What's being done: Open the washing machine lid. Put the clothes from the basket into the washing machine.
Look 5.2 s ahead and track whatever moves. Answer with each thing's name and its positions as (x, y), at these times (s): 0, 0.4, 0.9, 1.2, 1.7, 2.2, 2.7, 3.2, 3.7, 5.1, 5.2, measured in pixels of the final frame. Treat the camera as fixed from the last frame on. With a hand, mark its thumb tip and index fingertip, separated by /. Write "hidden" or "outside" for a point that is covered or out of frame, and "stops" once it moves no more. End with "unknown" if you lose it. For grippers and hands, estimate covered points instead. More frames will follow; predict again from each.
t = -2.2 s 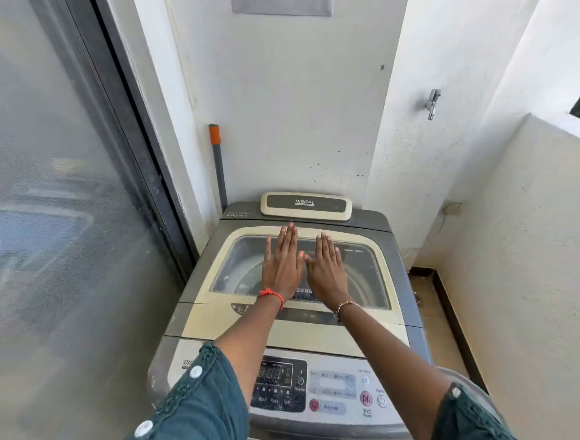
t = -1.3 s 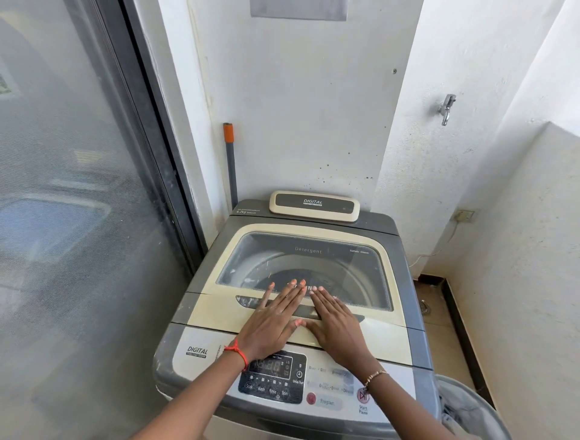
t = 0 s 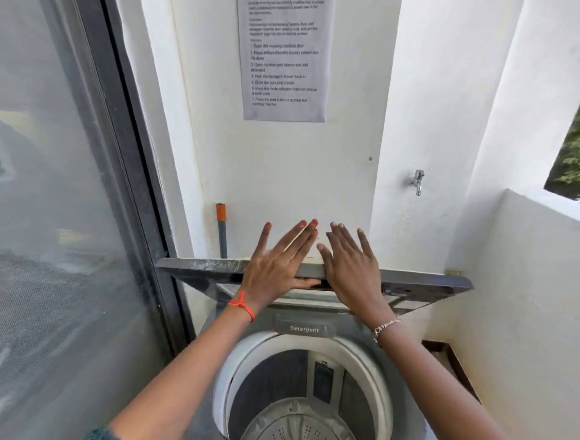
washing machine lid: (313, 289) (314, 267) (317, 262) (316, 263) (295, 240) stops
beige garment: hidden hidden hidden hidden hidden outside outside outside outside (446, 361) (404, 367)
left hand: (317, 276)/(308, 224) (318, 223)/(308, 186) (320, 201)/(311, 170) (320, 199)/(311, 168) (317, 200)/(299, 177) (375, 265)/(361, 232) (554, 389)/(535, 338) outside outside (428, 358)/(435, 327) (393, 358)/(396, 323)
right hand: (323, 248)/(330, 241) (323, 197)/(331, 194) (325, 187)/(326, 185) (324, 187)/(326, 179) (328, 200)/(331, 182) (429, 295)/(435, 269) outside outside outside (469, 384)/(469, 330) (434, 379)/(431, 326)

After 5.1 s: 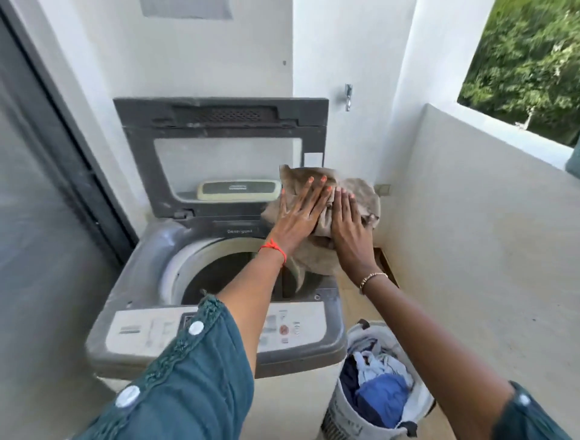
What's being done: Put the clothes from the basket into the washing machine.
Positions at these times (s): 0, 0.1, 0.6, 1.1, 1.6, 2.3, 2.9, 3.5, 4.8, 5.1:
beige garment: (322, 216) (290, 222) (246, 279) hidden hidden hidden hidden hidden hidden hidden
bundle of blue, navy and pale blue clothes: (379, 388) (379, 388) (379, 388) (379, 388) (379, 388) (362, 402) (374, 388) (389, 316) (235, 265) (246, 287)
left hand: (310, 216)/(321, 198) (283, 218)/(291, 197) (222, 270)/(230, 234) (323, 262)/(325, 226) (396, 346)/(407, 309) (357, 388)/(377, 368) (378, 373)/(385, 354) (395, 307)/(409, 290) (220, 238)/(232, 214) (226, 269)/(237, 250)
right hand: (343, 234)/(343, 195) (315, 231)/(312, 193) (269, 272)/(263, 234) (352, 270)/(359, 237) (416, 353)/(431, 323) (371, 419)/(377, 385) (390, 396)/(386, 373) (415, 316)/(407, 295) (237, 248)/(228, 229) (250, 270)/(236, 255)

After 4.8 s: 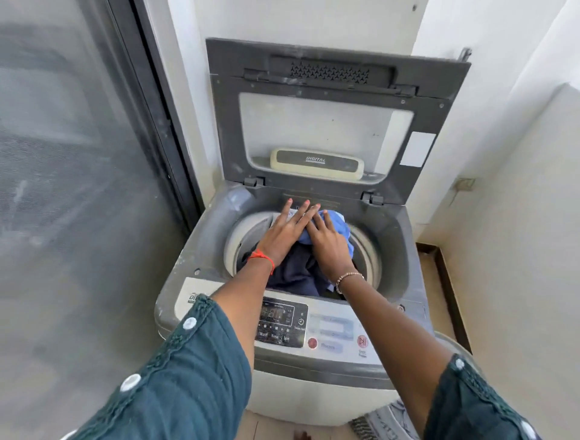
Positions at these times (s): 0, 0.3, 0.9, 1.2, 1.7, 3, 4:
bundle of blue, navy and pale blue clothes: (306, 249) (306, 268) (329, 293) stops
grey garment: (416, 352) (416, 352) (416, 352) (416, 352) (416, 352) (417, 383) (452, 382)
left hand: (302, 220)/(321, 195) (291, 249)/(305, 231) (309, 268)/(313, 230) (367, 252)/(381, 211) (521, 343)/(542, 288) (396, 394)/(417, 371) (424, 374)/(438, 373)
right hand: (314, 233)/(307, 210) (315, 255)/(301, 235) (325, 268)/(321, 239) (369, 251)/(374, 219) (513, 338)/(543, 307) (413, 408)/(417, 381) (447, 425)/(448, 383)

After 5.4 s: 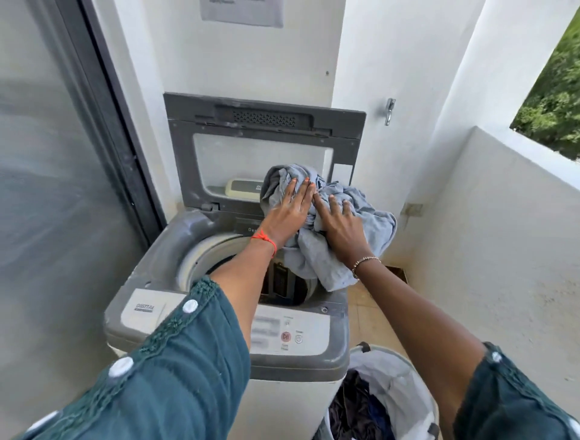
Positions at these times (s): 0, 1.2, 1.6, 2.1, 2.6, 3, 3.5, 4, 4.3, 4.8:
grey garment: (324, 225) (254, 299) (247, 306) (243, 299) stops
left hand: (294, 205)/(310, 191) (242, 282)/(250, 272) (246, 300)/(245, 267) (299, 272)/(304, 231) (407, 308)/(426, 270) (395, 375)/(407, 342) (350, 436)/(362, 396) (343, 431)/(348, 395) (342, 413)/(351, 397) (346, 412)/(351, 401)
right hand: (331, 222)/(319, 195) (262, 289)/(251, 276) (258, 294)/(256, 269) (297, 259)/(306, 231) (410, 306)/(438, 278) (408, 376)/(428, 351) (368, 434)/(388, 406) (346, 438)/(362, 400) (349, 428)/(357, 392) (363, 420)/(357, 391)

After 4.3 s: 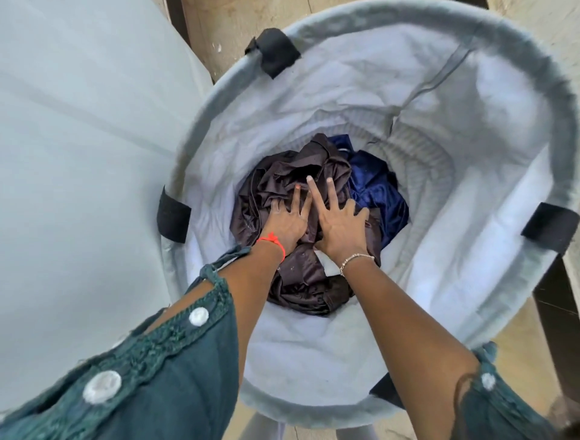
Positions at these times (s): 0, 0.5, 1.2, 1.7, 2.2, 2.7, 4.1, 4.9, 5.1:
right hand: (318, 238)/(313, 178) (338, 227)/(310, 180) unknown

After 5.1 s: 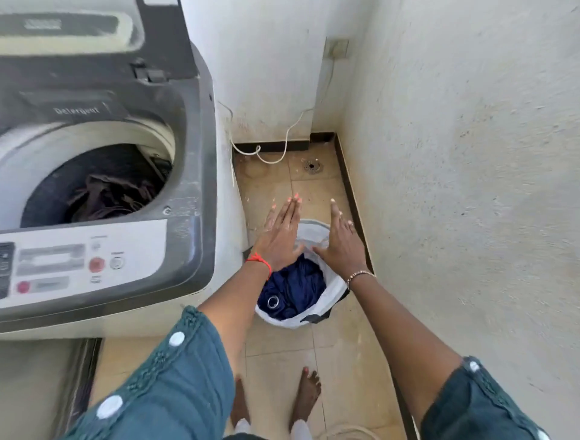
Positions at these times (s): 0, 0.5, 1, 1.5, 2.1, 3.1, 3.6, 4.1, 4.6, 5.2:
blue satin curtain with eyelets: (292, 289) (292, 289) (291, 282) (290, 283) (292, 284) (293, 282) (311, 258) (275, 183) outside outside
left hand: (306, 241)/(297, 197) (290, 293)/(290, 264) (282, 293)/(290, 265) (274, 282)/(289, 269) (284, 306)/(284, 276) (279, 279)/(283, 268) (280, 268)/(281, 260) (229, 143)/(231, 82) outside outside
right hand: (308, 245)/(335, 200) (297, 292)/(313, 263) (290, 299)/(301, 268) (299, 287)/(294, 268) (298, 290)/(295, 268) (304, 283)/(295, 265) (312, 270)/(300, 231) (298, 150)/(223, 53) unknown

